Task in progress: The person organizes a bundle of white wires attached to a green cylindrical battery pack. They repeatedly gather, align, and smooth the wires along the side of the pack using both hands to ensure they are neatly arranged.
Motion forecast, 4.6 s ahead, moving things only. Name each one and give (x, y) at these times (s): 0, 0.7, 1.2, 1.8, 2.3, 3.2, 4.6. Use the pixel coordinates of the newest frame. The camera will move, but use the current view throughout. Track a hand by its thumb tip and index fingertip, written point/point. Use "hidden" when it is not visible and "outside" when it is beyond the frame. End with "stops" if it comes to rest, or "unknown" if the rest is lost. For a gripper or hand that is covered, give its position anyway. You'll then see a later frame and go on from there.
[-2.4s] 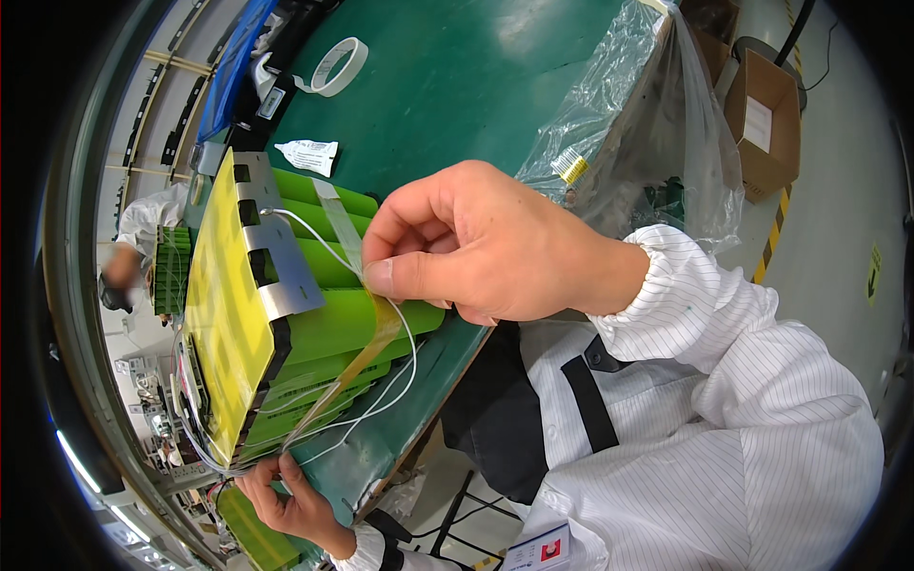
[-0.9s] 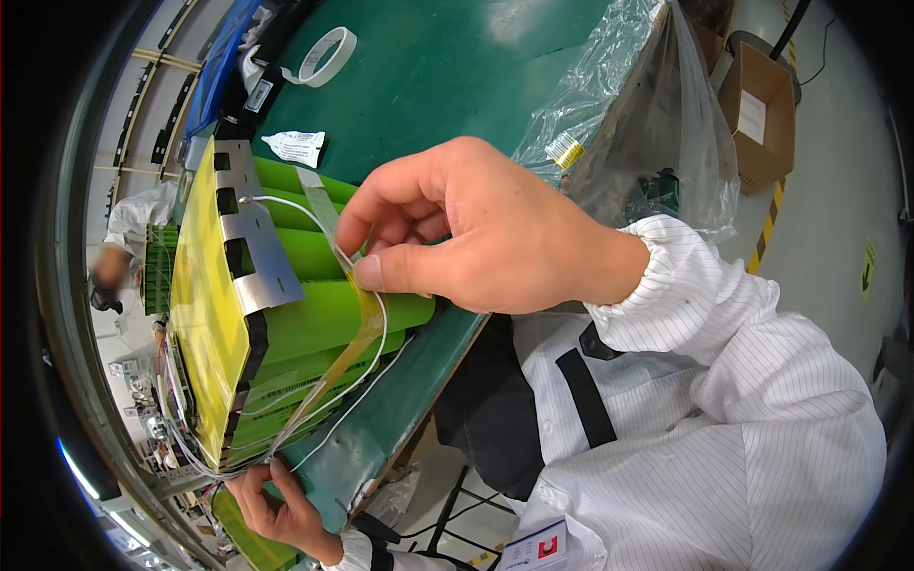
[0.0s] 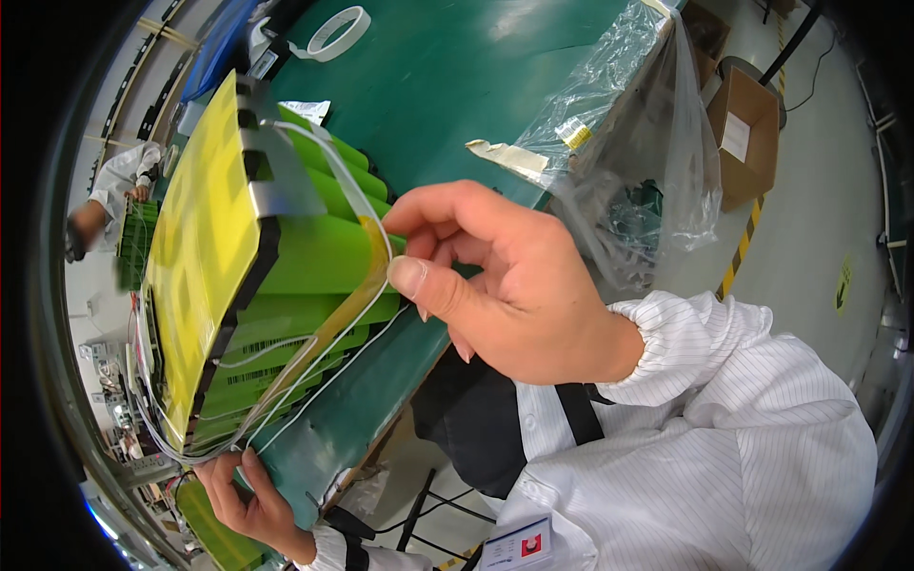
bundle of white wires: (264, 421) (263, 403) (257, 411) (255, 410) (255, 409) (265, 392) (268, 386)
left hand: (237, 453)/(234, 455) (240, 440)/(237, 448) (252, 431)/(239, 439) (262, 427)/(246, 441) (261, 427)/(241, 441) (266, 408)/(265, 414) (284, 385)/(290, 380)
right hand: (400, 270)/(394, 240) (424, 261)/(384, 279) (417, 282)/(386, 284) (304, 377)/(275, 391) (286, 381)/(279, 386) (285, 382)/(288, 384) (289, 376)/(282, 380)

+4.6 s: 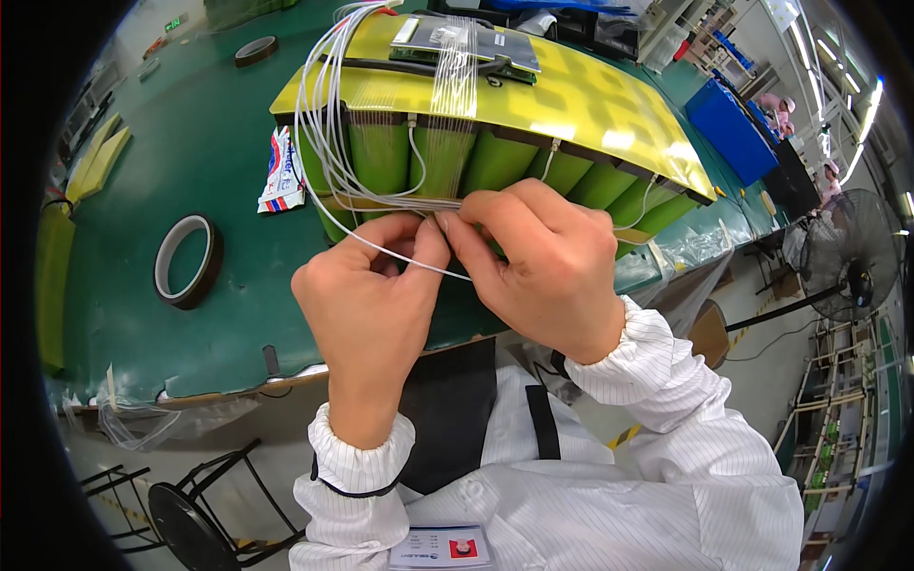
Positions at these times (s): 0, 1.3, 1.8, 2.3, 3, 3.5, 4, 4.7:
bundle of white wires: (407, 204) (405, 200) (397, 200) (388, 196) (407, 194) (418, 197) (423, 197) (407, 192)
left hand: (431, 219)/(414, 222) (393, 215)/(384, 219) (379, 216)/(364, 231) (378, 205)/(346, 225) (395, 197)/(347, 225) (378, 191)/(323, 234) (389, 194)/(341, 230) (387, 199)/(338, 234)
right hand: (457, 219)/(472, 215) (442, 217)/(465, 218) (430, 218)/(465, 227) (429, 214)/(471, 231) (455, 215)/(500, 238) (546, 224)/(589, 237) (529, 233)/(540, 221) (521, 226)/(527, 217)

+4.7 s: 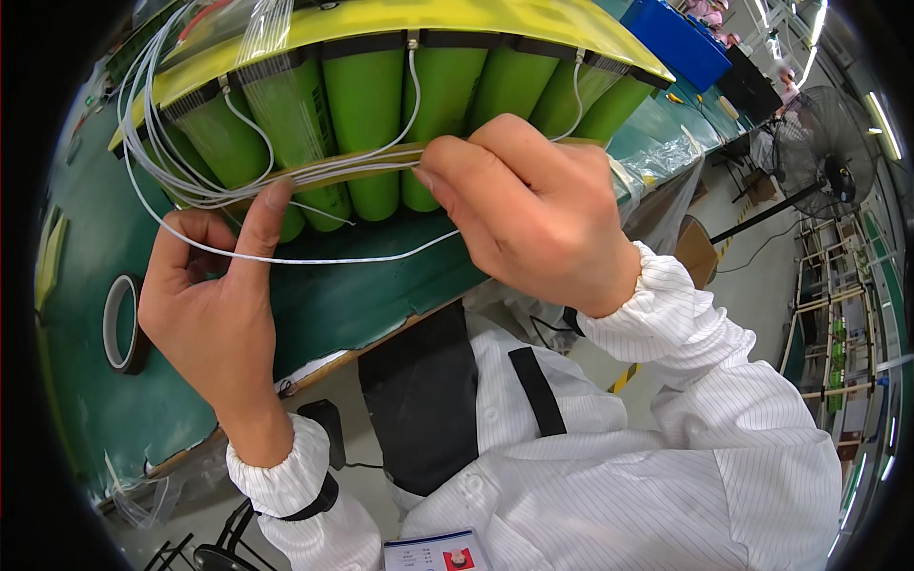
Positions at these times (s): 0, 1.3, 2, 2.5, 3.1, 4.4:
bundle of white wires: (293, 176) (303, 176) (297, 177) (292, 178) (280, 184) (260, 202)
left hand: (277, 191)/(239, 248) (274, 189)/(243, 235) (274, 189)/(240, 235) (265, 190)/(234, 243) (251, 191)/(226, 244) (224, 251)/(198, 249)
right hand: (441, 174)/(440, 160) (440, 211)/(438, 211) (448, 211)/(430, 199) (432, 225)/(416, 191) (409, 241)/(415, 239) (377, 213)/(413, 207)

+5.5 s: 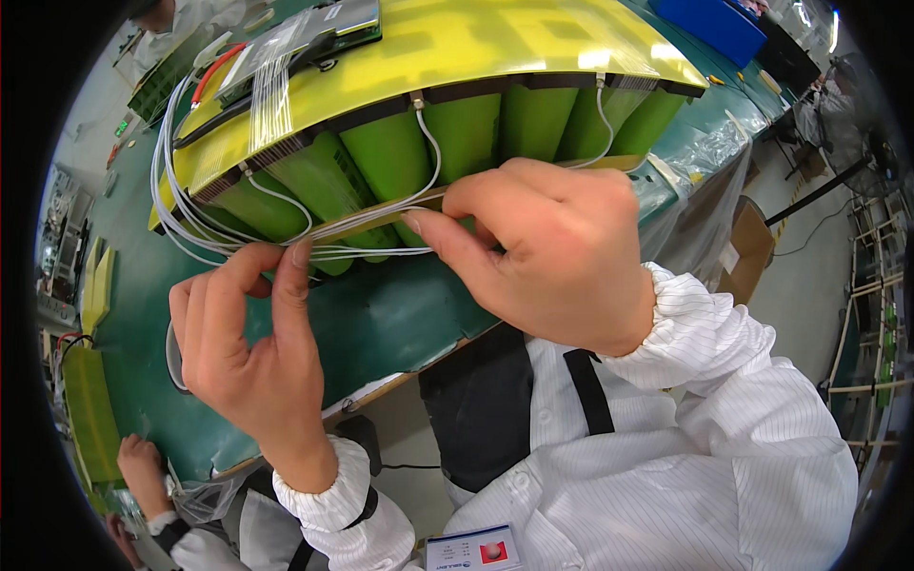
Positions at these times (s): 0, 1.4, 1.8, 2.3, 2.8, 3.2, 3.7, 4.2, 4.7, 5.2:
bundle of white wires: (328, 231) (343, 229) (359, 222) (371, 219) (386, 216) (385, 217) (378, 218) (375, 220) stops
left hand: (294, 250)/(274, 256) (265, 261)/(248, 263) (270, 261)/(250, 268) (266, 261)/(245, 272) (254, 261)/(239, 277) (251, 262)/(235, 285) (237, 268)/(221, 288) stops
right hand: (438, 223)/(463, 215) (626, 156)/(625, 148) (640, 134)/(630, 150) (638, 143)/(637, 145) (644, 169)/(622, 152) (636, 165)/(625, 166) (614, 162)/(595, 172) (612, 151)/(591, 161) (588, 175)/(575, 191) (611, 149)/(593, 164)

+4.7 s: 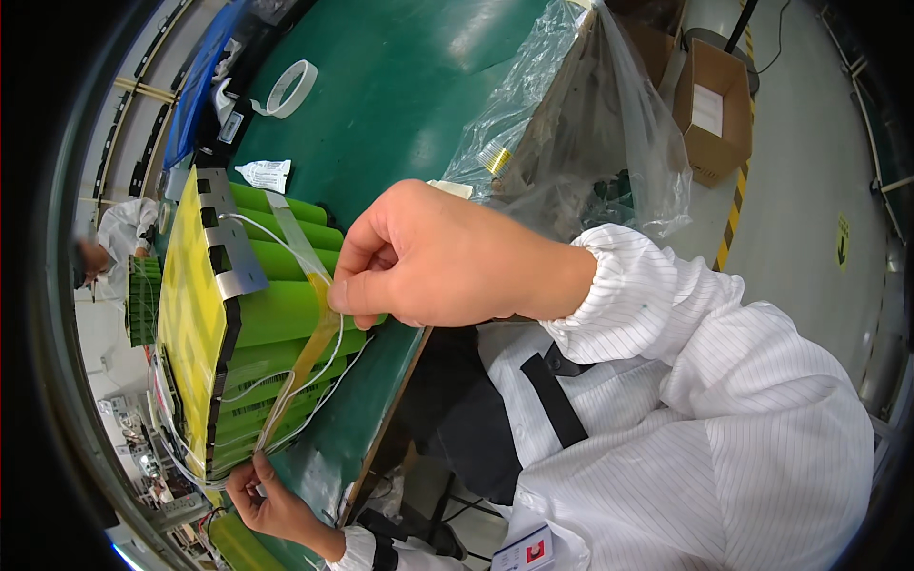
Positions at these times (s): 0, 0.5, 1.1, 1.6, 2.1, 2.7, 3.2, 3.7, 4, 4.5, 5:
bundle of white wires: (276, 421) (274, 424) (274, 425) (275, 422) (278, 420) (276, 419) (276, 419) (280, 401) (270, 418) stops
right hand: (348, 308)/(364, 311) (335, 283)/(348, 290) (347, 280)/(356, 277) (331, 276)/(339, 268) (352, 306)/(336, 273) (399, 326)/(343, 268) (386, 324)/(340, 264) (385, 320)/(349, 292) (378, 344)/(358, 344) (352, 333)/(349, 324) (346, 336)/(352, 325)

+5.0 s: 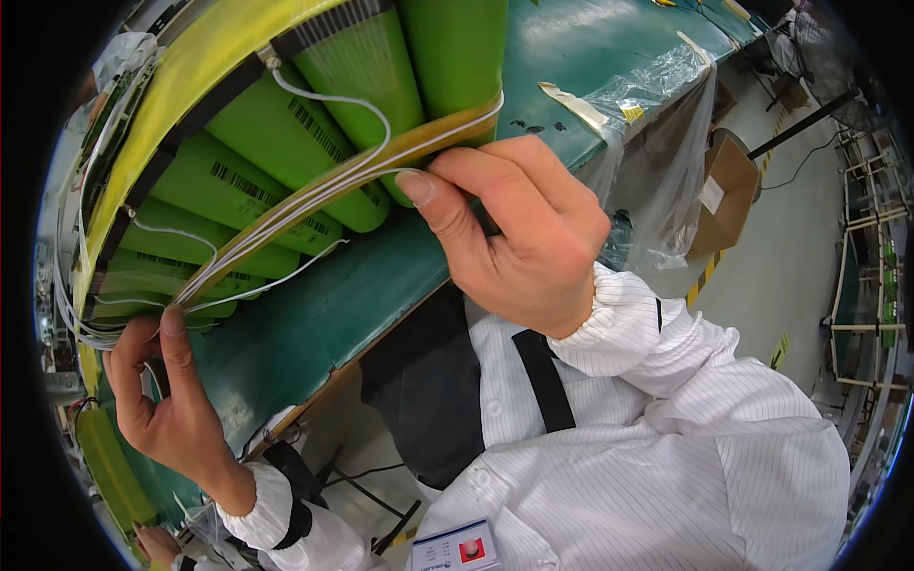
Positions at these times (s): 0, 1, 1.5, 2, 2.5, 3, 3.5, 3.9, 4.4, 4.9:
bundle of white wires: (221, 267) (205, 281) (199, 286) (198, 285) (196, 288) (191, 292) (187, 293) (201, 279) (201, 284) (191, 289)
left hand: (167, 316)/(157, 322) (187, 307)/(163, 313) (191, 311)/(166, 318) (190, 309)/(165, 320) (191, 307)/(168, 321) (193, 311)/(164, 314) (187, 295)/(113, 302) (186, 294)/(90, 296) stops
right hand: (408, 185)/(439, 168) (391, 182)/(451, 172) (341, 209)/(384, 195) (293, 225)/(318, 235) (252, 255)/(279, 257) (240, 270)/(268, 273) (242, 270)/(271, 280) (327, 259)/(324, 242) (313, 242)/(330, 231) (321, 231)/(357, 235)

